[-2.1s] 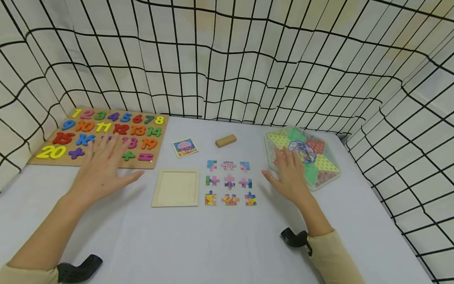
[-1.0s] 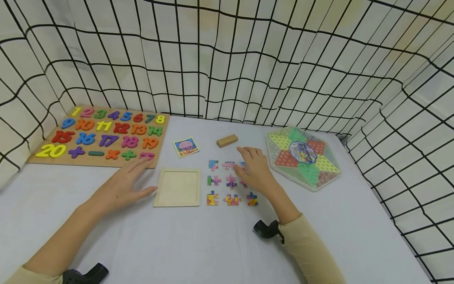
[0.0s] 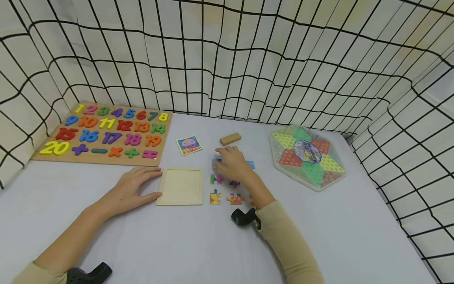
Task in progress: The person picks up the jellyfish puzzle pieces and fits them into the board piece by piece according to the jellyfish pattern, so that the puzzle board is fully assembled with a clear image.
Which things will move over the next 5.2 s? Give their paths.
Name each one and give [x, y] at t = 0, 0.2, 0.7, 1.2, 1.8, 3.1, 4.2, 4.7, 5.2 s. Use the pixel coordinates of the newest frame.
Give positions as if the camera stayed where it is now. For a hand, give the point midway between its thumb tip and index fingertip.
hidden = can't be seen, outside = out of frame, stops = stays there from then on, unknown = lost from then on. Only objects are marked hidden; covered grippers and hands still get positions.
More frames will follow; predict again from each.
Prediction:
blue and pink corner puzzle piece: [215, 163] [215, 163] [216, 163] [215, 162] [210, 163] [182, 175] [171, 175] stops
right hand: [206, 156] [206, 160] [206, 162] [205, 162] [204, 157] [177, 170] [168, 171] [168, 171] [165, 176]

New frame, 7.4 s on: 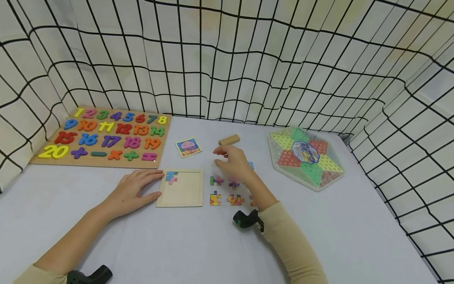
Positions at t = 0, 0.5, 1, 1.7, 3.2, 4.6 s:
pink jellyfish face puzzle piece: [232, 165] [232, 165] [232, 163] [232, 165] [218, 164] [185, 173]
right hand: [206, 157] [220, 158] [222, 163] [223, 164] [210, 160] [179, 170]

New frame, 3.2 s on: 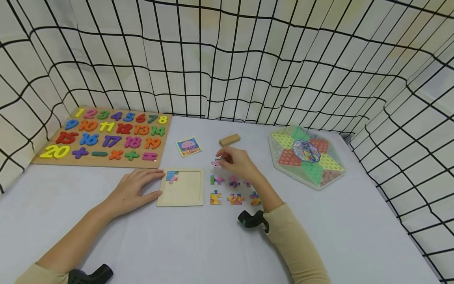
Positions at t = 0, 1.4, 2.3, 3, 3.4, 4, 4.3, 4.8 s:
pink jellyfish face puzzle piece: [218, 163] [185, 172] [181, 176] stops
right hand: [210, 160] [179, 170] [177, 172] [177, 172] [177, 172] [182, 166] [191, 160] [209, 156]

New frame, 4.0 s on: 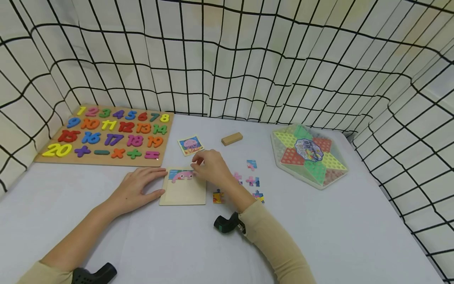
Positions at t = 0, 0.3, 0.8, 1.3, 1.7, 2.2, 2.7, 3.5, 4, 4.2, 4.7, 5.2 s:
blue and pink corner puzzle piece: [252, 164] [252, 164] [252, 164] [252, 164] [252, 164] [252, 163] [252, 163] [252, 163] [249, 164] [246, 164] [238, 162] [226, 163]
right hand: [184, 165] [194, 159] [212, 155] [227, 155] [235, 158] [239, 162] [242, 163] [243, 162] [241, 159] [238, 159] [231, 159] [220, 158]

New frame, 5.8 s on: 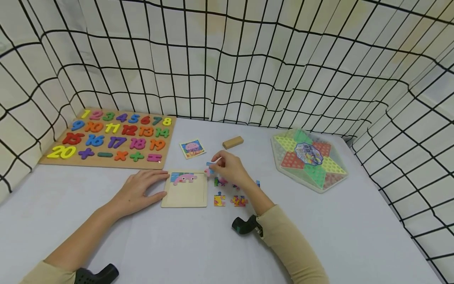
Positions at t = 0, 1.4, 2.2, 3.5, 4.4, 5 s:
blue and pink corner puzzle piece: [211, 168] [198, 177] stops
right hand: [203, 164] [191, 173] [191, 174] [190, 174] [212, 176] [213, 181]

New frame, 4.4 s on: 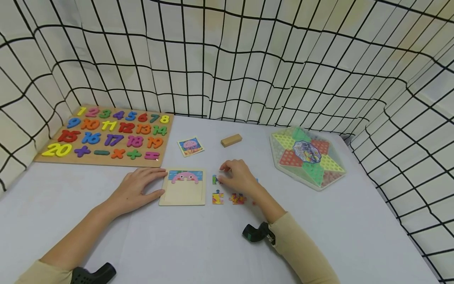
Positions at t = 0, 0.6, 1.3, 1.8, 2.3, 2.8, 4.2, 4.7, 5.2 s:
green and pink edge puzzle piece: [217, 180] [218, 179] [219, 180] [219, 179] [218, 179] [215, 177] [182, 179] [175, 181] [173, 184]
right hand: [211, 174] [212, 180] [211, 180] [211, 180] [210, 177] [207, 174] [178, 175] [170, 175] [169, 179]

